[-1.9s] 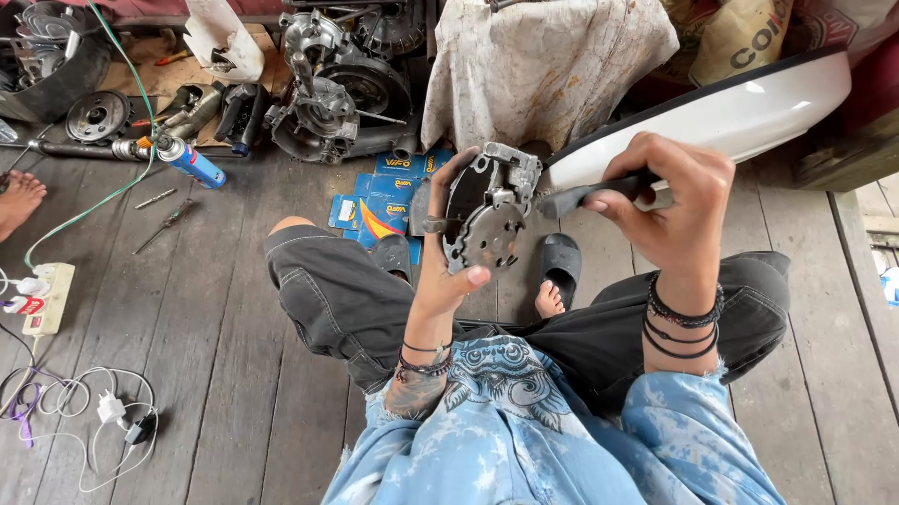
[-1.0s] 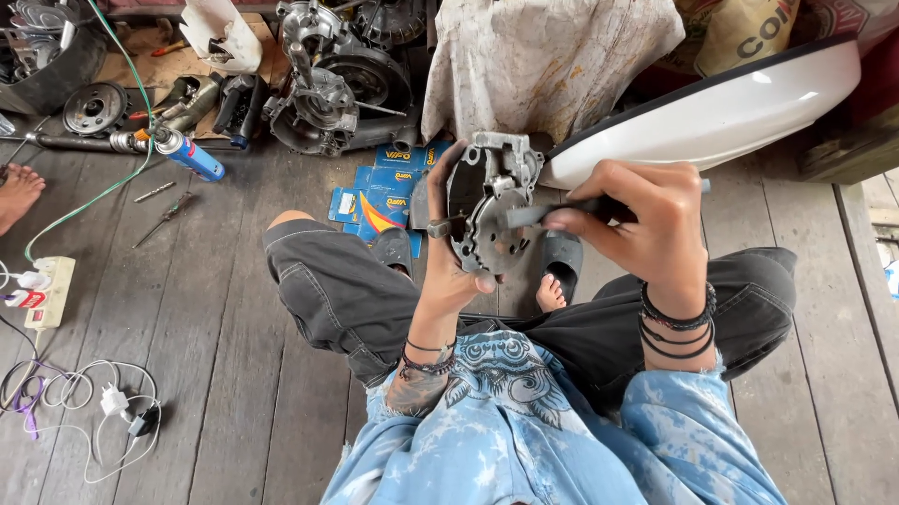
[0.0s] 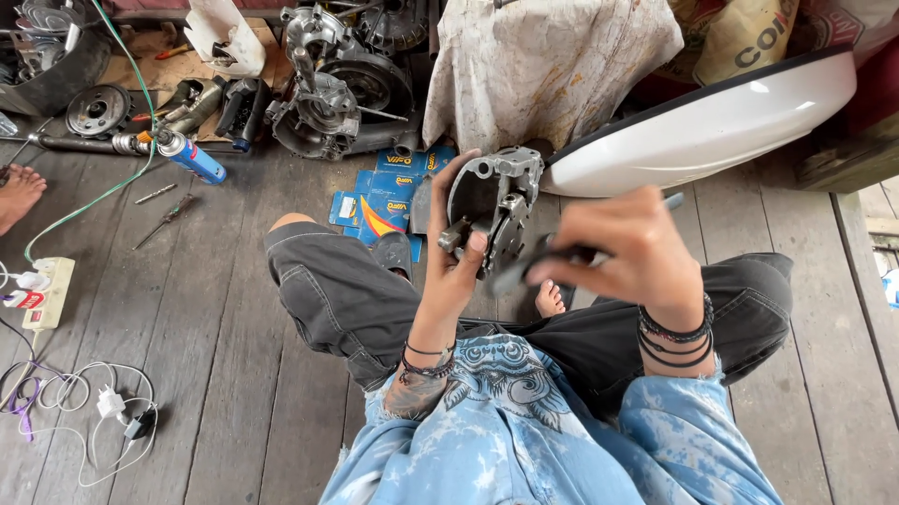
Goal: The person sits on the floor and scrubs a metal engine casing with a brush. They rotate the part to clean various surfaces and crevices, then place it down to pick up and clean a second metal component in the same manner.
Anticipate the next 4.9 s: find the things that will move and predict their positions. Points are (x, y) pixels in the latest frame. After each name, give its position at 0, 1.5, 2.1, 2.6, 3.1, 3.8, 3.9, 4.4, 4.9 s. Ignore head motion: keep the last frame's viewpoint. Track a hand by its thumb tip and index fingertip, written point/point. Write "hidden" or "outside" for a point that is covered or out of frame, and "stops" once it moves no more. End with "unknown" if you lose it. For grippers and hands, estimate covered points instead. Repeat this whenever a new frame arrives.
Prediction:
small metal engine casing with toothed disc: (489, 210) (476, 225) (480, 203) (481, 205) (483, 211) (488, 222) stops
dark long-handled brush: (579, 252) (591, 206) (588, 212) (578, 232) (578, 236) (594, 222) (591, 229) (602, 217) (605, 214)
left hand: (476, 235)/(465, 156) (447, 286)/(452, 165) (451, 246)/(449, 156) (460, 262)/(453, 153) (471, 266)/(452, 155) (474, 276)/(450, 162) (475, 279)/(450, 166) (483, 275)/(451, 166) (526, 296)/(450, 179)
right hand: (527, 270)/(557, 257) (545, 216)/(562, 214) (538, 215)/(559, 209) (531, 231)/(557, 228) (534, 238)/(558, 237) (552, 219)/(570, 220) (553, 223)/(575, 227) (556, 213)/(578, 213) (564, 209)/(583, 210)

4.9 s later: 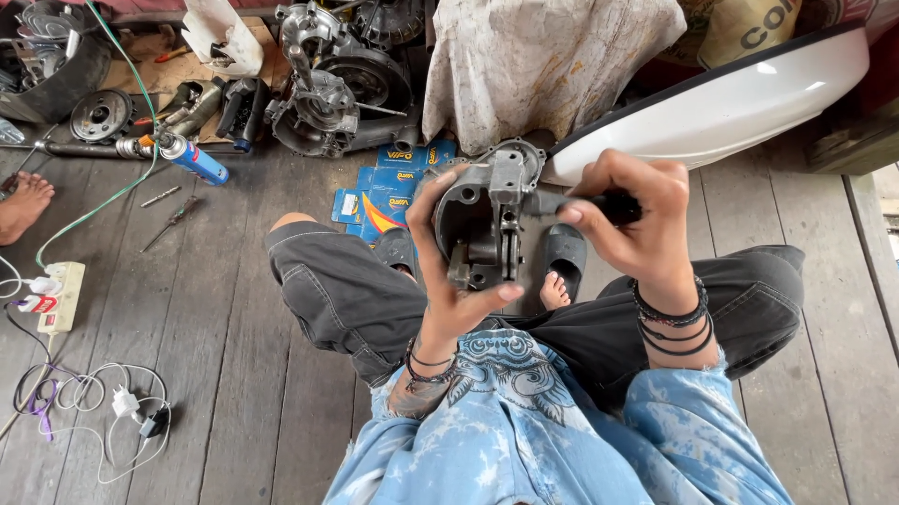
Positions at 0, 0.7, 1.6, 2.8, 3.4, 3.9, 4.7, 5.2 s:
dark long-handled brush: (601, 206) (590, 210) (590, 217) (593, 221) (597, 211) (597, 218) (601, 224) (601, 227)
left hand: (522, 293)/(441, 175) (527, 285)/(435, 180) (526, 289)/(433, 185) (530, 290)/(440, 183) (530, 294)/(440, 188) (529, 300)/(439, 191) (536, 308)/(445, 194) (533, 314)/(443, 196)
right hand: (558, 203)/(579, 203) (540, 214)/(570, 220) (542, 226)/(576, 228) (550, 234)/(583, 233) (551, 209)/(578, 215) (550, 225)/(578, 228) (551, 235)/(586, 233) (556, 245)/(586, 242)

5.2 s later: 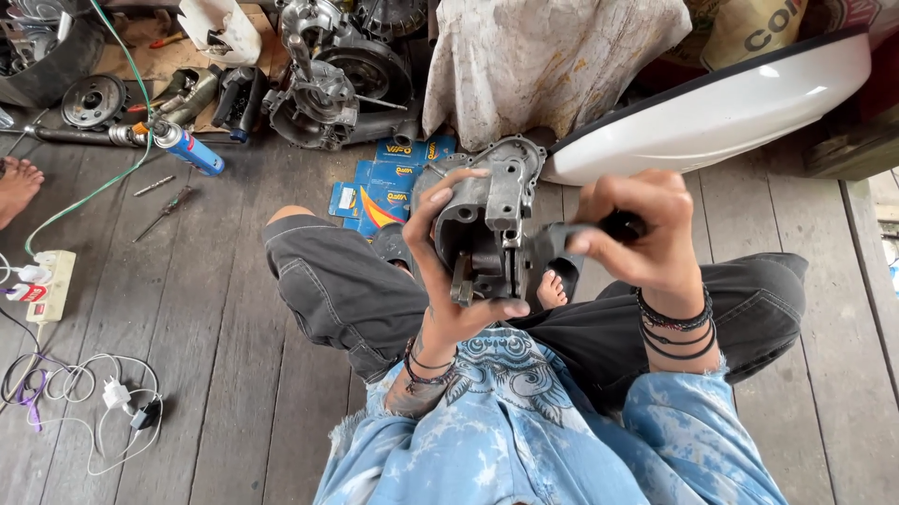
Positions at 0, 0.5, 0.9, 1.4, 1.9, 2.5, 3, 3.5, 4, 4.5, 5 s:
small metal engine casing with toothed disc: (482, 236) (496, 244) (495, 256) (518, 265) (523, 265) (524, 257) (526, 255) (516, 252) (500, 242) (505, 225) (504, 226)
dark long-handled brush: (607, 229) (622, 236) (624, 247) (646, 261) (657, 263) (657, 261) (655, 261) (652, 263) (635, 249) (637, 237) (634, 245)
left hand: (537, 316)/(449, 194) (547, 309)/(460, 220) (531, 284)/(471, 252) (546, 300)/(511, 262) (550, 301)/(519, 263) (562, 296)/(525, 245) (563, 291)/(536, 245) (536, 293)/(526, 239) (537, 278)/(483, 221) (555, 287)/(487, 200) (548, 282)/(479, 202)
right hand: (561, 245)/(590, 243) (572, 251)/(603, 248) (572, 264)/(613, 254) (597, 276)/(635, 262) (598, 277)/(647, 265) (589, 268)/(639, 264) (585, 275)/(636, 265) (585, 275)/(633, 268) (572, 256)/(624, 253) (576, 246)/(627, 243) (573, 252)/(618, 250)

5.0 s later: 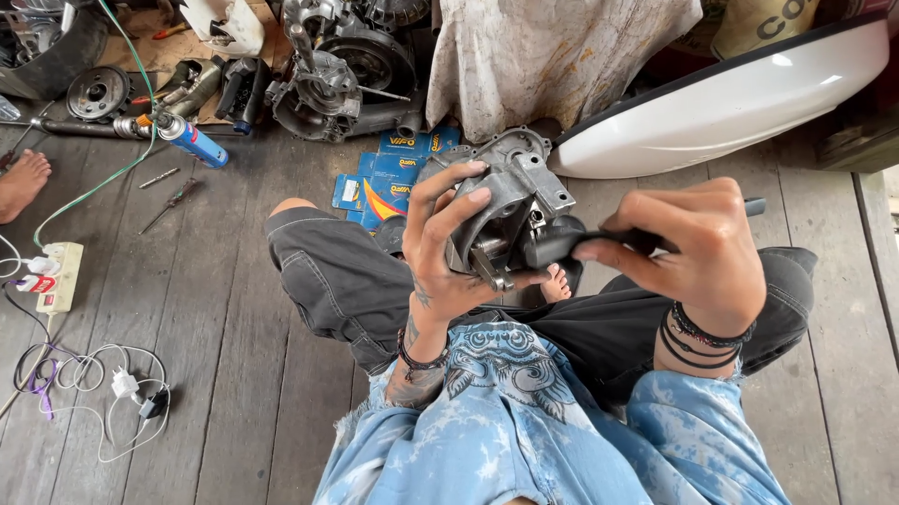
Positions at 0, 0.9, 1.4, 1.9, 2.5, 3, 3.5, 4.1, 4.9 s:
small metal engine casing with toothed disc: (506, 219) (512, 225) (493, 213) (491, 216) (493, 222) (464, 190) (451, 174) (434, 187) (435, 207)
dark long-handled brush: (639, 238) (649, 239) (625, 206) (625, 185) (623, 181) (631, 180) (578, 200) (577, 216) (580, 224)
left hand: (550, 276)/(480, 194) (562, 279)/(488, 196) (528, 279)/(473, 160) (500, 241)/(482, 161) (502, 229)/(487, 165) (479, 205)/(442, 139) (447, 206)/(408, 172) (464, 222)/(382, 184) (484, 223)/(381, 203)
right hand: (577, 245)/(622, 244) (591, 248)/(636, 242) (563, 225)/(595, 205) (545, 267)/(573, 216) (541, 284)/(562, 223) (518, 260)/(566, 208) (528, 217)/(546, 204) (526, 222)/(546, 216) (533, 223)/(549, 223)

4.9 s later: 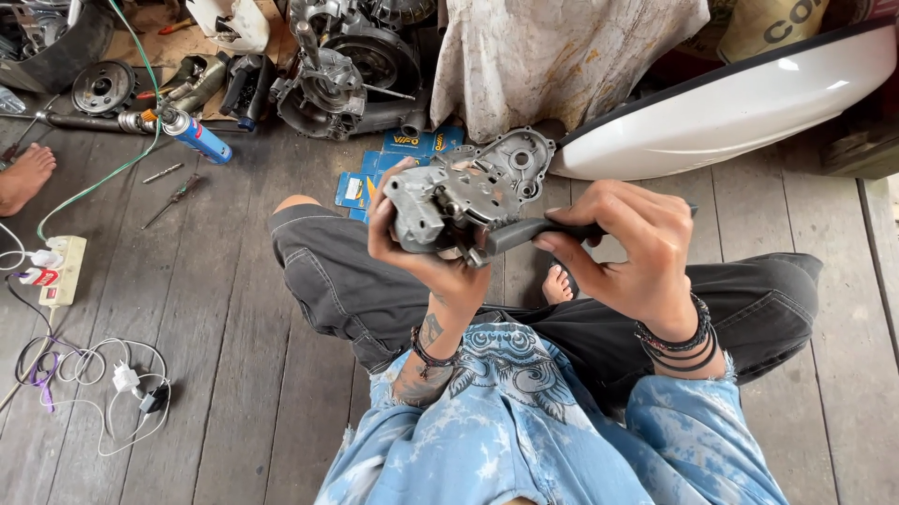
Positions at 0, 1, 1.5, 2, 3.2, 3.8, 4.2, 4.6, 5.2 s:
small metal engine casing with toothed disc: (442, 208) (461, 199) (473, 203) (475, 207) (487, 225) (481, 206) (478, 215) (476, 217) (483, 216)
dark long-handled brush: (587, 227) (620, 211) (612, 202) (623, 201) (600, 239) (600, 215) (591, 240) (591, 226) (591, 218)
left hand: (491, 224)/(388, 202) (450, 229)/(455, 189) (456, 237)/(459, 191) (477, 255)/(457, 198) (475, 227)/(475, 152) (461, 208)/(443, 174) (493, 247)/(465, 210) (449, 210)/(432, 178) (470, 210)/(468, 162)
right hand: (540, 225)/(556, 225) (565, 212)/(584, 208) (557, 243)/(571, 227) (565, 245)/(579, 226) (542, 268)/(563, 245) (534, 224)/(564, 214) (537, 260)/(567, 244) (534, 234)/(555, 234) (534, 228)/(553, 224)

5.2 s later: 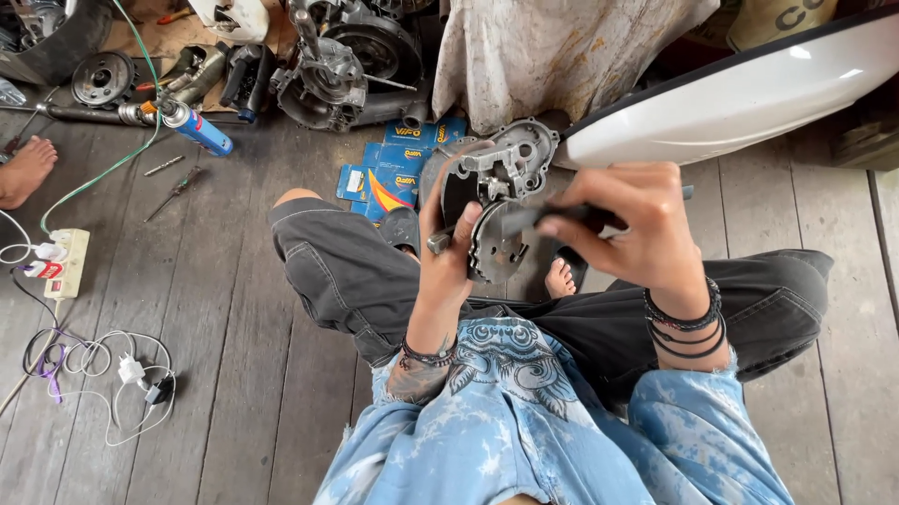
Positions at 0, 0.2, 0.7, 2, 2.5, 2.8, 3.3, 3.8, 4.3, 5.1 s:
dark long-handled brush: (593, 213) (588, 227) (578, 253) (615, 211) (582, 263) (585, 255) (614, 236) (588, 257) (596, 235) (581, 254)
left hand: (470, 204)/(468, 155) (463, 206)/(464, 154) (481, 197)/(489, 146) (487, 239)/(464, 209) (495, 239)/(459, 203) (462, 221)/(443, 191) (448, 199)/(446, 176) (478, 210)/(463, 170) (482, 207)/(474, 164) (481, 199)/(499, 154)
right hand: (535, 223)/(554, 219) (530, 235)/(548, 236) (520, 270)/(548, 273) (556, 219)/(587, 211) (522, 280)/(553, 266) (523, 270)/(558, 259) (551, 246)/(577, 233) (532, 279)/(560, 262) (534, 247)/(561, 238) (520, 277)/(552, 260)

